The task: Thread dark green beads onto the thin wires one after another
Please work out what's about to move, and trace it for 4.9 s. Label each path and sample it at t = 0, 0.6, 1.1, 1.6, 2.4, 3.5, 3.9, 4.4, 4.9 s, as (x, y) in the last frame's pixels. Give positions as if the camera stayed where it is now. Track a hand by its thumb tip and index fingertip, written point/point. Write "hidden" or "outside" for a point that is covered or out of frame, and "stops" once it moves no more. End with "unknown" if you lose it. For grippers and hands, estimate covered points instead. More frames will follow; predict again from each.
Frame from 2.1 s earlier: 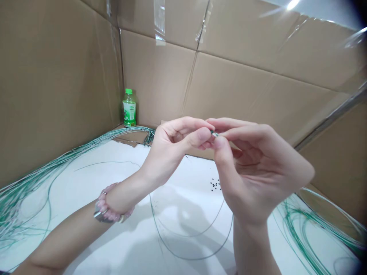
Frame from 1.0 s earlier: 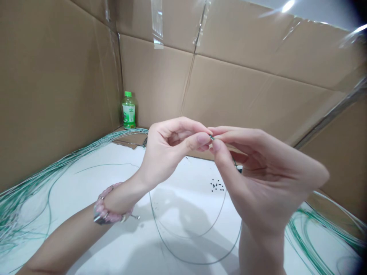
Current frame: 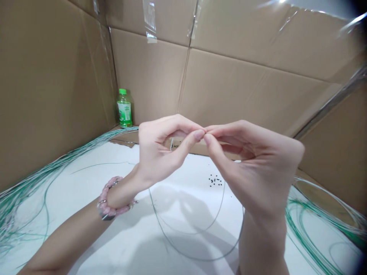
pair of thin green and white wires: (201, 260) (222, 247) (266, 244) (237, 253) (214, 259) (218, 267) (218, 263) (227, 263) (215, 265)
dark green bead: hidden hidden hidden hidden (215, 125) (215, 126) (216, 128) (220, 132) (219, 132)
left hand: (203, 132)/(209, 137) (212, 132)/(216, 136) unknown
right hand: (210, 142)/(207, 141) (229, 135)/(228, 143) (254, 124)/(264, 138) (249, 126)/(252, 132) (215, 139)/(218, 134) (223, 137)/(221, 131) (225, 139)/(219, 136) (225, 140)/(230, 138) (227, 138)/(233, 115)

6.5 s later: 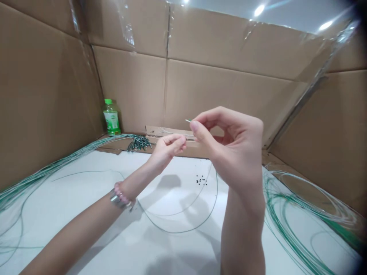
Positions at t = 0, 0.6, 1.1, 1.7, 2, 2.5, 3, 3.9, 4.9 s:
pair of thin green and white wires: (181, 232) (152, 242) (148, 243) (147, 241) (146, 243) (150, 249) (150, 249) (130, 246) (133, 246)
dark green bead: hidden (160, 131) (157, 130) (155, 130) (154, 130) (156, 148) (156, 149) (151, 130) (154, 130)
left hand: (187, 135)/(187, 139) (161, 126)/(165, 135) (158, 124)/(163, 133) (156, 126)/(160, 132) (158, 128)/(160, 131) (156, 144)/(160, 148) (159, 151)/(159, 150) (149, 121)/(162, 128) (151, 124)/(165, 130)
right hand: (192, 124)/(192, 132) (170, 143)/(165, 144) (165, 142)/(160, 142) (165, 142)/(155, 139) (166, 140)/(160, 138) (167, 158)/(155, 163) (168, 157)/(156, 165) (161, 142)/(149, 143) (159, 141)/(150, 148)

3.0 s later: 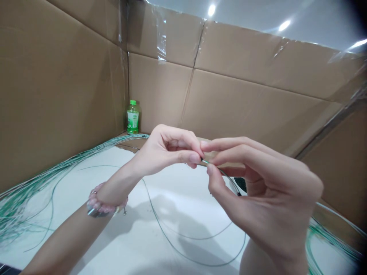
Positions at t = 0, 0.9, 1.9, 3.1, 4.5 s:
pair of thin green and white wires: (212, 265) (200, 258) (202, 259) (195, 255) (197, 256)
dark green bead: (201, 159) (205, 142) (205, 141) (201, 137) (202, 144)
left hand: (204, 162)/(204, 161) (209, 134)/(214, 141) (208, 136)/(212, 142) (199, 135)/(202, 137) (197, 141)/(201, 143)
right hand: (211, 169)/(209, 177) (208, 153)/(213, 156) (206, 152)/(208, 161) (215, 144)/(211, 146) (210, 152)/(208, 143)

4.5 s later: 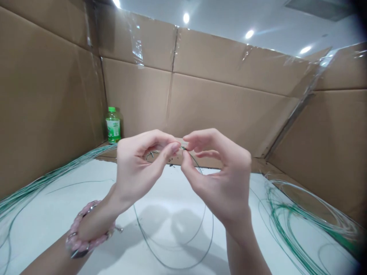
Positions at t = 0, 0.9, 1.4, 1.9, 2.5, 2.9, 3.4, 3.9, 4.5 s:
pair of thin green and white wires: (181, 268) outside hidden (215, 242) (174, 204) (172, 200) (175, 204) (176, 215) (174, 214)
dark green bead: hidden hidden hidden (198, 146) (182, 133) stops
right hand: (191, 154)/(186, 146) (223, 145)/(224, 148) (254, 152)/(258, 156) (222, 133)/(221, 137) (186, 147)/(186, 142) (188, 147)/(185, 142) (190, 144)/(182, 141) (186, 141)/(184, 142) (186, 137)/(185, 138)

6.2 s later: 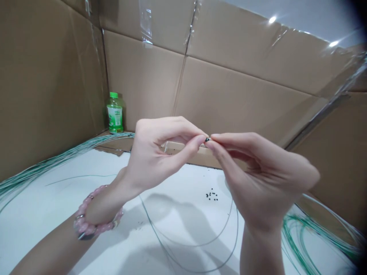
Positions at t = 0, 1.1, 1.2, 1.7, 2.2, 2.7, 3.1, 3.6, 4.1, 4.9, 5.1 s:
pair of thin green and white wires: (204, 271) outside outside hidden outside outside outside stops
dark green bead: hidden hidden hidden hidden (213, 153) (199, 138) (198, 139) (199, 141) stops
left hand: (203, 140)/(218, 146) (212, 149)/(216, 149) unknown
right hand: (211, 146)/(210, 143) (228, 136)/(223, 144) (236, 135)/(233, 142) (257, 140)/(254, 153) (252, 135)/(248, 144) (211, 142)/(207, 145) (211, 145)/(207, 145) (210, 149)/(205, 150) stops

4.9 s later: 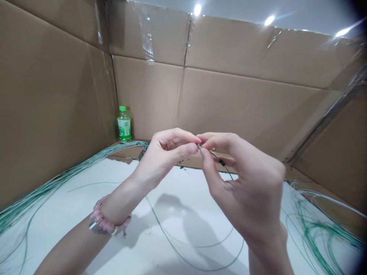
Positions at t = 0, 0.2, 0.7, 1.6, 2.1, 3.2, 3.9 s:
pair of thin green and white wires: (208, 270) (207, 269) (208, 268) (201, 268) (200, 270) outside (198, 266)
dark green bead: (198, 145) (197, 145) (199, 145) (195, 137) (196, 138) (197, 145) hidden
left hand: (200, 144)/(200, 142) (200, 145)/(199, 142) (202, 147)/(203, 143) (194, 137)/(198, 136) (196, 140)/(200, 138) (196, 143)/(199, 145) (196, 144)/(198, 144)
right hand: (206, 151)/(201, 153) (206, 150)/(202, 152) (207, 149)/(201, 151) (202, 146)/(199, 146) (207, 145)/(204, 146) (207, 150)/(205, 149) (201, 148)/(196, 152)

